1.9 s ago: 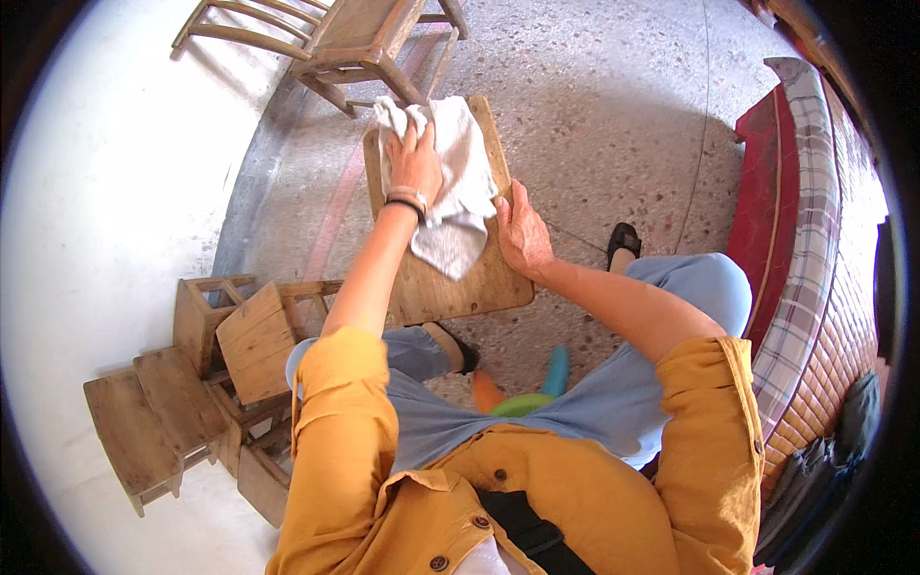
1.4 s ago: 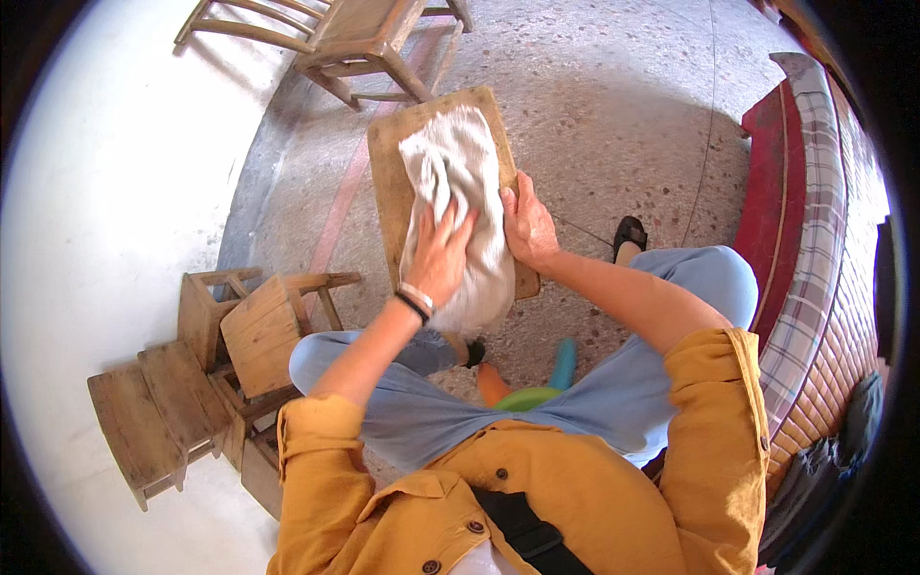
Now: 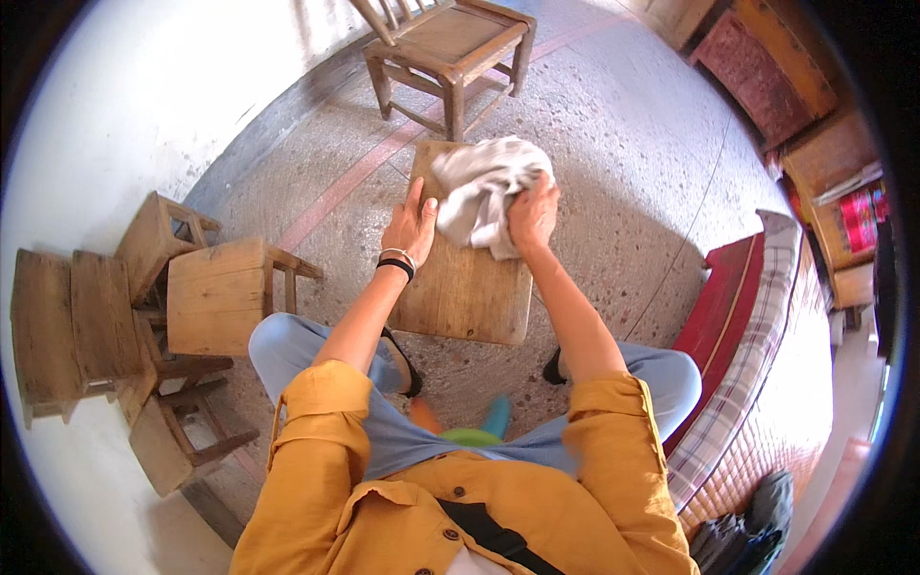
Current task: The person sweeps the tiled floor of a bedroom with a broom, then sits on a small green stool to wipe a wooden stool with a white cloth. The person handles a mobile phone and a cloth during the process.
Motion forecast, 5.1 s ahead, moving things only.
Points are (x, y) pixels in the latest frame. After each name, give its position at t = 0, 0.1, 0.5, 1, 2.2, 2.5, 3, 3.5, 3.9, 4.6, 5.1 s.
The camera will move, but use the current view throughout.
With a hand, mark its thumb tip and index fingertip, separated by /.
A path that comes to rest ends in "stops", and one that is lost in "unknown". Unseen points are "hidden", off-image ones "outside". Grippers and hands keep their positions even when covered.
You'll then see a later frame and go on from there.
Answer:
white cloth: (492, 190) (486, 187) (535, 217) (509, 273) (502, 217) (511, 288) (497, 207) (497, 202) (470, 250) (453, 230) (444, 189)
left hand: (430, 204)/(411, 179) (436, 205)/(416, 179) (433, 208)/(413, 179) (433, 215)/(413, 184) (431, 213)/(412, 181) (433, 214)/(414, 183) (431, 212)/(413, 182) (431, 212)/(416, 182) (424, 214)/(416, 184) (405, 210)/(395, 193) (395, 204)/(417, 206)
right hand: (515, 198)/(531, 177) (533, 187)/(542, 174) (516, 213)/(530, 191) (505, 275)/(519, 238) (505, 212)/(519, 184) (506, 293)/(519, 256) (501, 203)/(510, 173) (486, 209)/(485, 177) (457, 300)/(442, 263) (437, 275)/(422, 239) (430, 196)/(425, 167)

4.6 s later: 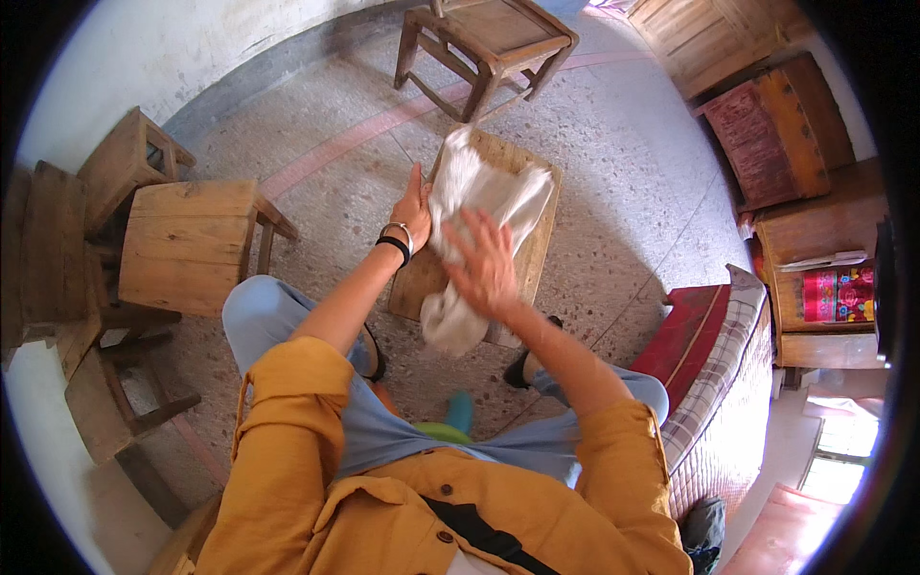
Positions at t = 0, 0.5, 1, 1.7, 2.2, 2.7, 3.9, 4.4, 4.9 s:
white cloth: (477, 223) (474, 178) (449, 231) (457, 194) (429, 258) (435, 198) (415, 226) (431, 219) (479, 175)
left hand: (424, 188)/(415, 167) (419, 180)/(434, 186) (416, 214)/(428, 214) (472, 178)/(459, 138) (414, 279)/(411, 231) (442, 185)/(431, 149) (423, 220)/(410, 175) (431, 226)/(429, 179) (497, 197)/(505, 160)
right hand: (449, 263)/(444, 224) (458, 181)/(462, 150) (426, 264)/(418, 226) (521, 220)/(552, 201) (517, 220)/(547, 202) stops

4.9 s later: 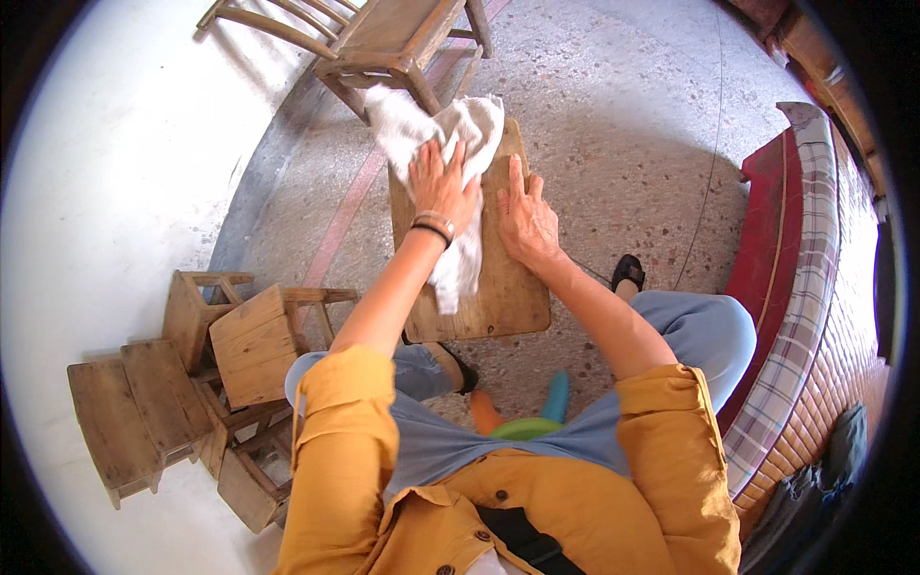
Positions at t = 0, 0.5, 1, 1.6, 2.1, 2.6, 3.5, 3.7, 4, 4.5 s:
white cloth: (443, 172) (475, 239) (476, 222) (468, 215) (475, 256) (484, 181) (511, 204) (531, 284) (509, 185) (488, 266)
left hand: (473, 181)/(458, 144) (492, 308)/(492, 267) (463, 201)/(440, 169) (411, 214)/(391, 190) stops
right hand: (502, 196)/(520, 160) (505, 199)/(515, 164) (515, 180)/(526, 141) (451, 230)/(438, 201) (470, 303)/(450, 270) (479, 162)/(479, 131) (510, 190)/(516, 155) (526, 288)/(522, 247) (499, 190)/(492, 156) (482, 302)/(459, 272)

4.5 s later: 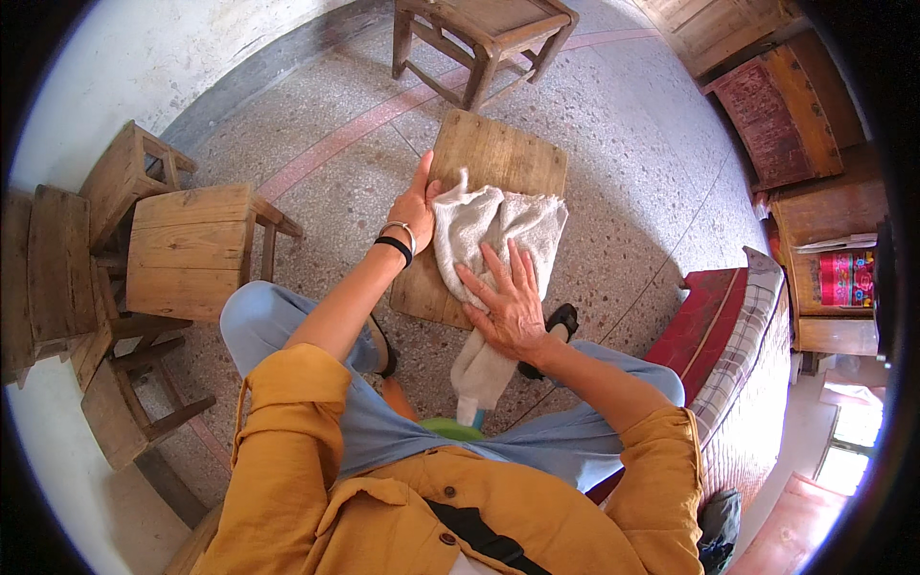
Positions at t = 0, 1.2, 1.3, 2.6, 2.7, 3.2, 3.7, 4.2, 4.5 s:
white cloth: (494, 266) (483, 163) (483, 163) (573, 255) (574, 249) (580, 282) (575, 251) (581, 231) (581, 275)
rectangular wooden stool: (483, 223) (483, 231) (484, 232) (518, 223) stops
left hand: (438, 184)/(427, 153) (427, 220)/(413, 205) (426, 231)/(411, 215) (445, 210)/(426, 198) (445, 214)/(421, 190) unknown
right hand: (472, 297)/(465, 260) (467, 154)/(474, 125) (472, 151)/(480, 123) (611, 231)/(623, 222) (609, 224)/(622, 209) (592, 273)/(610, 245) (595, 233)/(608, 211) (598, 202)/(610, 183) (595, 251)/(608, 224)

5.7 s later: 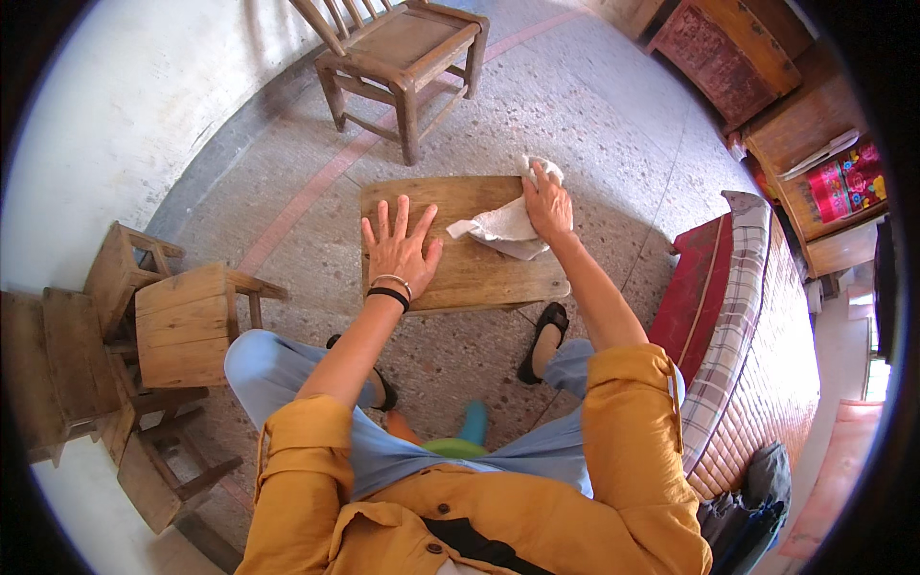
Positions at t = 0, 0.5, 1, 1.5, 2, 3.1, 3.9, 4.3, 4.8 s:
white cloth: (515, 218) (483, 191) (434, 229) (426, 240) (394, 188) (388, 277) (388, 255) (386, 211) (384, 197)
left hand: (434, 241)/(431, 206) (393, 222)/(391, 202) (454, 243)/(435, 199) (445, 270)/(442, 232) (390, 199)/(382, 171) (386, 286)/(381, 253) (384, 270)/(376, 238) (386, 221)/(376, 195) (385, 205)/(376, 183)
right hand: (525, 182)/(535, 163) (482, 170)/(506, 134) (512, 215)/(522, 189) (514, 220)/(531, 190) stops

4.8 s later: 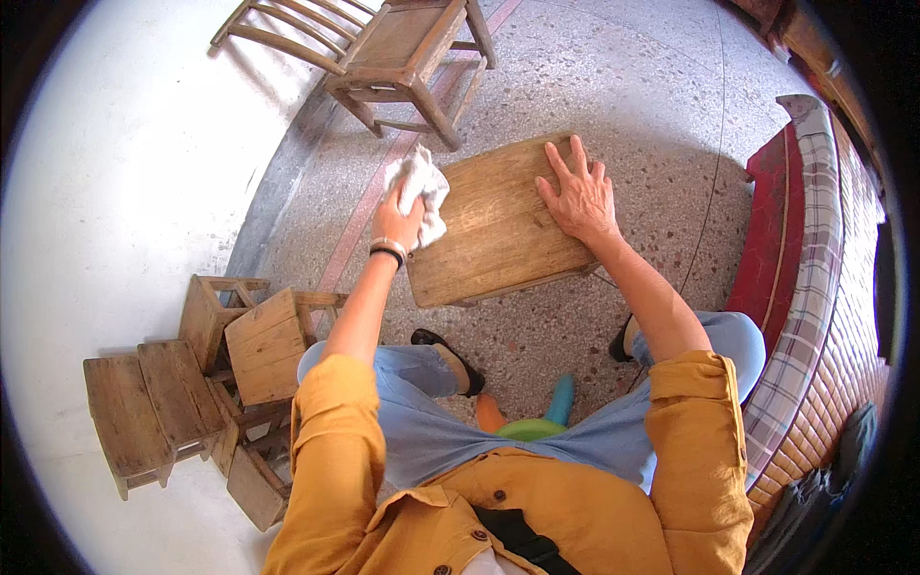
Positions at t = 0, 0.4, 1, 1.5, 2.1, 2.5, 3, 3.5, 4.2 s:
white cloth: (418, 194) (438, 274) (426, 223) (413, 185) (428, 222) (431, 224) (413, 184) (434, 263) (436, 279)
left hand: (421, 202)/(408, 183) (440, 285)/(426, 253) (433, 233)/(417, 207) (417, 192)/(405, 171) (427, 232)/(420, 208) (431, 235)/(417, 211) (416, 192)/(405, 173) (436, 275)/(424, 246) (438, 291)/(423, 260)

